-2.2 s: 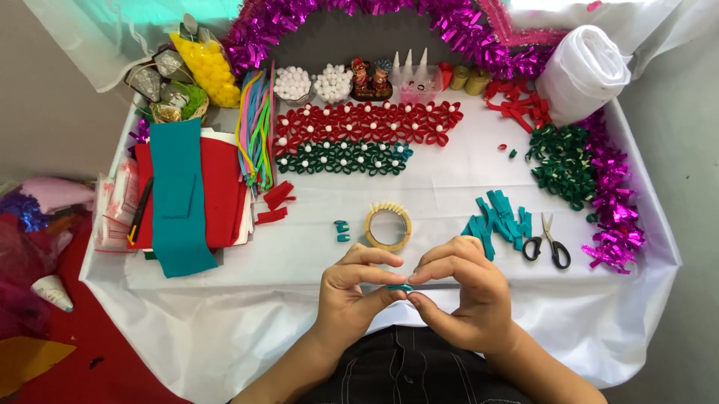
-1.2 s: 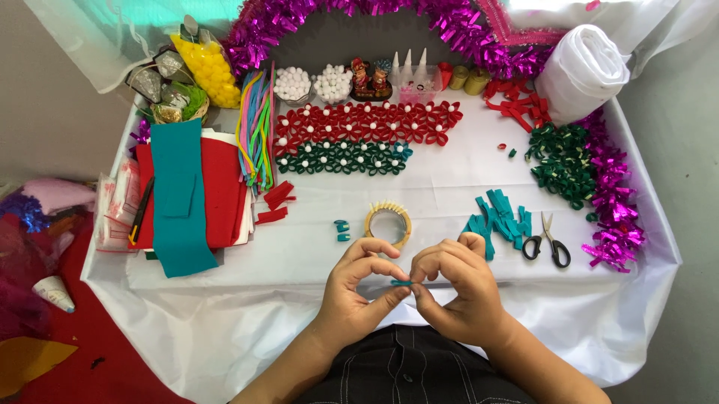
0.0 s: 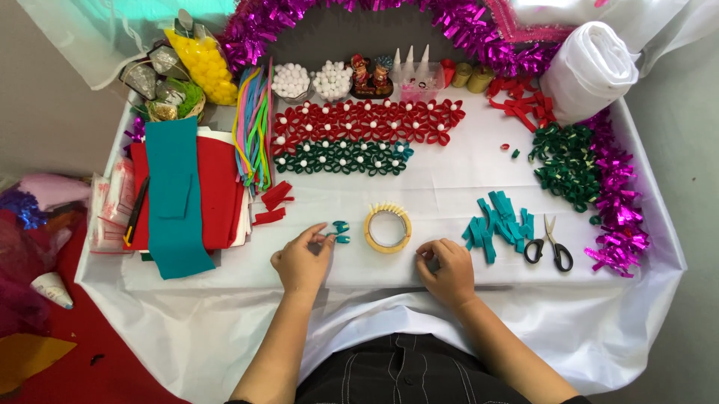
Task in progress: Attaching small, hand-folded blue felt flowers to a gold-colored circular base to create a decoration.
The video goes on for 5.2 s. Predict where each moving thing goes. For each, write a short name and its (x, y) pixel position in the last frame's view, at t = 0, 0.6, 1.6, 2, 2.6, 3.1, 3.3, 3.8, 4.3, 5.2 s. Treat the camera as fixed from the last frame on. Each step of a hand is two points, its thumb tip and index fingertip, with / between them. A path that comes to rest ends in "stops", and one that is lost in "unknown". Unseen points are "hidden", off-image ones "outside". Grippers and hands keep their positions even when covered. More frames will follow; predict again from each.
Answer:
teal felt strip petal: hidden (494, 237) (432, 264) (422, 265) (419, 269) (393, 251) (399, 262) (398, 259) (400, 256) (412, 275)
left hand: (331, 239)/(325, 227) (307, 239)/(300, 230) (427, 274)/(423, 271) (421, 274)/(412, 264) (420, 278)/(410, 267) (392, 259)/(388, 253) (395, 268)/(392, 265) (394, 265)/(391, 262) (400, 263)/(397, 253) (410, 280)/(409, 277)
right hand: (420, 257)/(421, 256) (493, 249)/(492, 239) (436, 269)/(450, 256) (432, 273)/(439, 259) (429, 270)/(453, 263) (419, 217)/(420, 211) (407, 214)/(411, 215) (413, 214)/(409, 214) (421, 265)/(422, 265) (414, 276)/(425, 277)

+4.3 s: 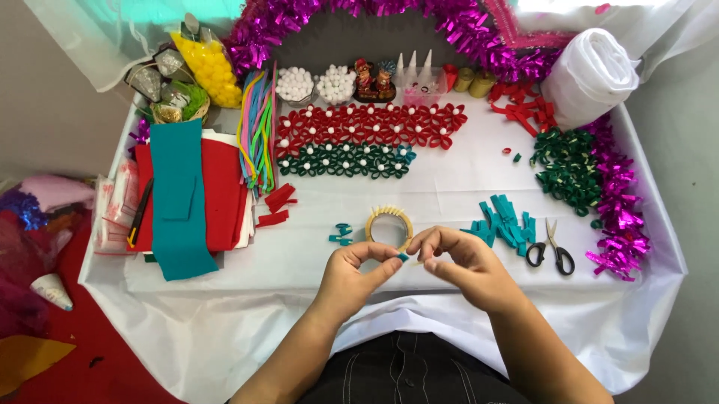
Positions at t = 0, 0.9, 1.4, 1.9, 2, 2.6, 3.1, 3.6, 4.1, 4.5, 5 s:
teal felt strip petal: (402, 257) (416, 275) (416, 278) (417, 289) (415, 289) (406, 297) (409, 306) (410, 310) (409, 312) (420, 314) (425, 339)
left hand: (402, 264)/(399, 254) (413, 280)/(412, 277) (419, 284)/(412, 279) (422, 292)/(417, 288) (423, 291)/(418, 290) (414, 300)/(411, 298) (421, 308)/(416, 306) (424, 312)/(417, 310) (423, 312)/(414, 310) (420, 312)/(415, 306) (425, 336)/(426, 322)
right hand: (424, 265)/(425, 266) (418, 276)/(429, 277) (418, 278)/(432, 279) (432, 289)/(438, 290) (431, 290)/(437, 291) (448, 316)/(437, 285) (431, 303)/(432, 303) (427, 309)/(430, 309) (424, 312)/(429, 309) (424, 315)/(439, 306) (429, 346)/(428, 293)

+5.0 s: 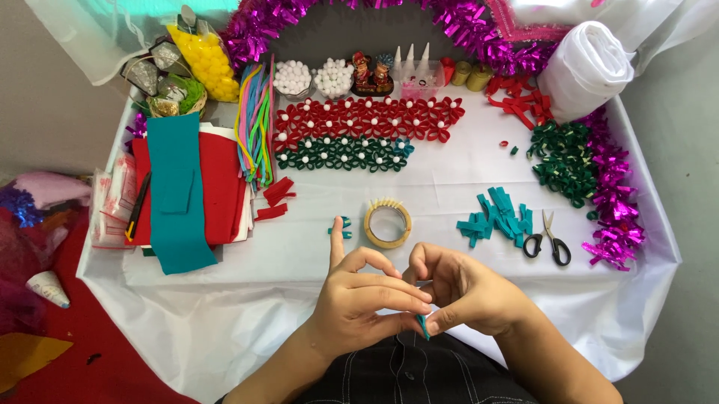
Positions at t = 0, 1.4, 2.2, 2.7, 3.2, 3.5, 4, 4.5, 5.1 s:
gold-colored tape roll: (388, 223) (388, 223) (388, 223) (388, 223) (388, 223) (388, 223) (394, 212) (417, 205) (417, 205)
teal felt strip petal: (424, 325) (403, 272) (413, 286) (405, 273) (330, 228) (330, 230) (330, 229) (330, 230) (336, 236)
left hand: (424, 322)/(424, 309) (411, 281)/(398, 262) (421, 294)/(409, 274) (410, 281)/(405, 261) (322, 234)/(322, 225) (313, 230)/(319, 220) (310, 231)/(317, 221) (330, 238)/(328, 229) (339, 241)/(336, 233)
right hand: (428, 333)/(427, 281) (418, 270)/(422, 275) (430, 289)/(435, 285) (418, 284)/(424, 276) (424, 248)/(432, 249) (410, 260)/(412, 246) (398, 234)/(399, 234) (403, 244)/(405, 230) (438, 193)/(443, 185)

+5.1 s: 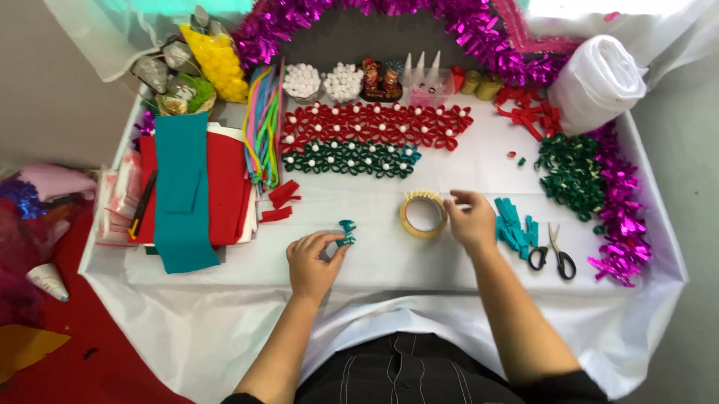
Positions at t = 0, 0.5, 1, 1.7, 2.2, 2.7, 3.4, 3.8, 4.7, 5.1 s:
teal felt strip petal: (342, 241) (340, 241) (340, 234) (384, 253) (386, 274) (379, 277) (386, 287) (390, 289) stops
left hand: (345, 247)/(343, 238) (346, 247)/(338, 241) (346, 243)/(341, 229) (380, 249)/(381, 243) (404, 282)/(397, 275) (401, 283)/(392, 275) (409, 295)/(397, 292) (412, 298)/(402, 292) stops
right hand: (446, 201)/(451, 194) (437, 200)/(436, 199) (421, 219)/(416, 214) (416, 252)/(412, 249) (414, 279)/(407, 276) (413, 287)/(401, 274) (414, 292)/(410, 279) (412, 292)/(413, 286) (419, 292)/(422, 287) (412, 291)/(418, 289)

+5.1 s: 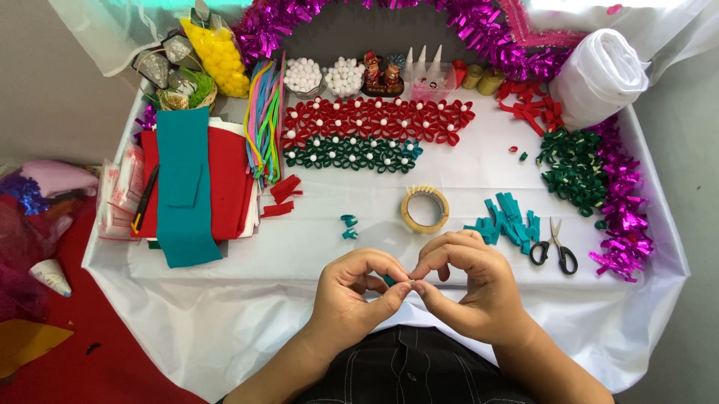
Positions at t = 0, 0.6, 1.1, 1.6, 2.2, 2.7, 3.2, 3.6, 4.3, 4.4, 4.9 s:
folded teal felt petal: (348, 233) (348, 233) (348, 233) (348, 233) (348, 233) (348, 233) (347, 232) (366, 218) (406, 218) (410, 223) (415, 248)
teal felt strip petal: (391, 281) (395, 271) (399, 297) (400, 301) (403, 279) (397, 266) (326, 229) (337, 226) (358, 225) (363, 226) (389, 236)
small teal felt loop: (353, 235) (353, 235) (353, 235) (353, 235) (353, 235) (353, 235) (349, 233) (368, 219) (379, 220) stops
left hand: (408, 286)/(403, 285) (397, 277)/(396, 250) (404, 300)/(405, 280) (406, 307)/(407, 283) (404, 288)/(392, 284) (386, 276)/(389, 273) (318, 237)/(320, 230) (330, 233)/(333, 228) (351, 232)/(353, 227) (355, 234)/(357, 228) (382, 242)/(382, 237)
right hand: (411, 283)/(417, 280) (419, 278)/(423, 284) (413, 301)/(419, 305) (410, 304)/(421, 308) (406, 289)/(419, 293) (393, 274)/(417, 279) (356, 234)/(345, 225) (363, 225)/(363, 217) (398, 222)/(394, 207) (412, 231)/(397, 216) (417, 255)/(416, 240)

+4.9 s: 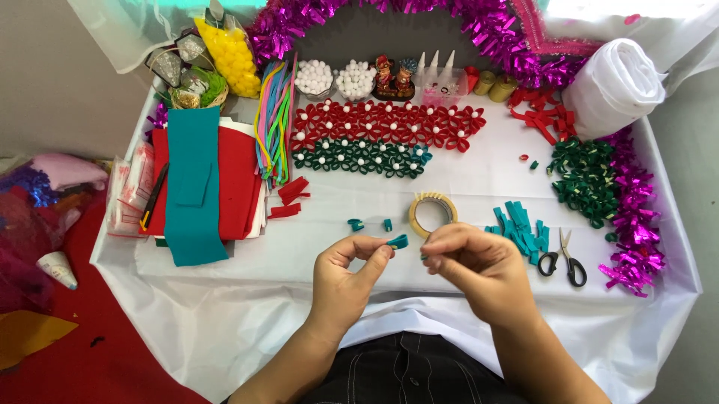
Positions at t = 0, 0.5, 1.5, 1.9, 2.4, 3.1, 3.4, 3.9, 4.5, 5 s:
folded teal felt petal: (425, 257) (428, 252) (428, 257) (425, 269) (427, 265) (417, 275) (404, 274) (378, 243) (357, 245) (357, 242)
teal felt strip petal: (398, 242) (417, 243) (419, 251) (423, 266) (428, 260) (417, 270) (405, 269) (377, 241) (356, 240) (356, 238)
left hand: (390, 249)/(391, 244) (409, 254)/(412, 249) (418, 273)/(414, 267) (410, 269)/(410, 271) (405, 277)/(399, 262) (405, 291)/(398, 261) (409, 286)/(406, 262) (377, 246)/(377, 228) (352, 244)/(354, 224) (351, 241)/(353, 233)
right hand: (426, 263)/(426, 248) (425, 260)/(441, 260) (424, 265)/(443, 256) (420, 275)/(441, 242) (426, 273)/(451, 240) (418, 281)/(432, 247) (411, 276)/(420, 249) (435, 213)/(439, 205) (444, 199)/(444, 198) (447, 199)/(447, 196)

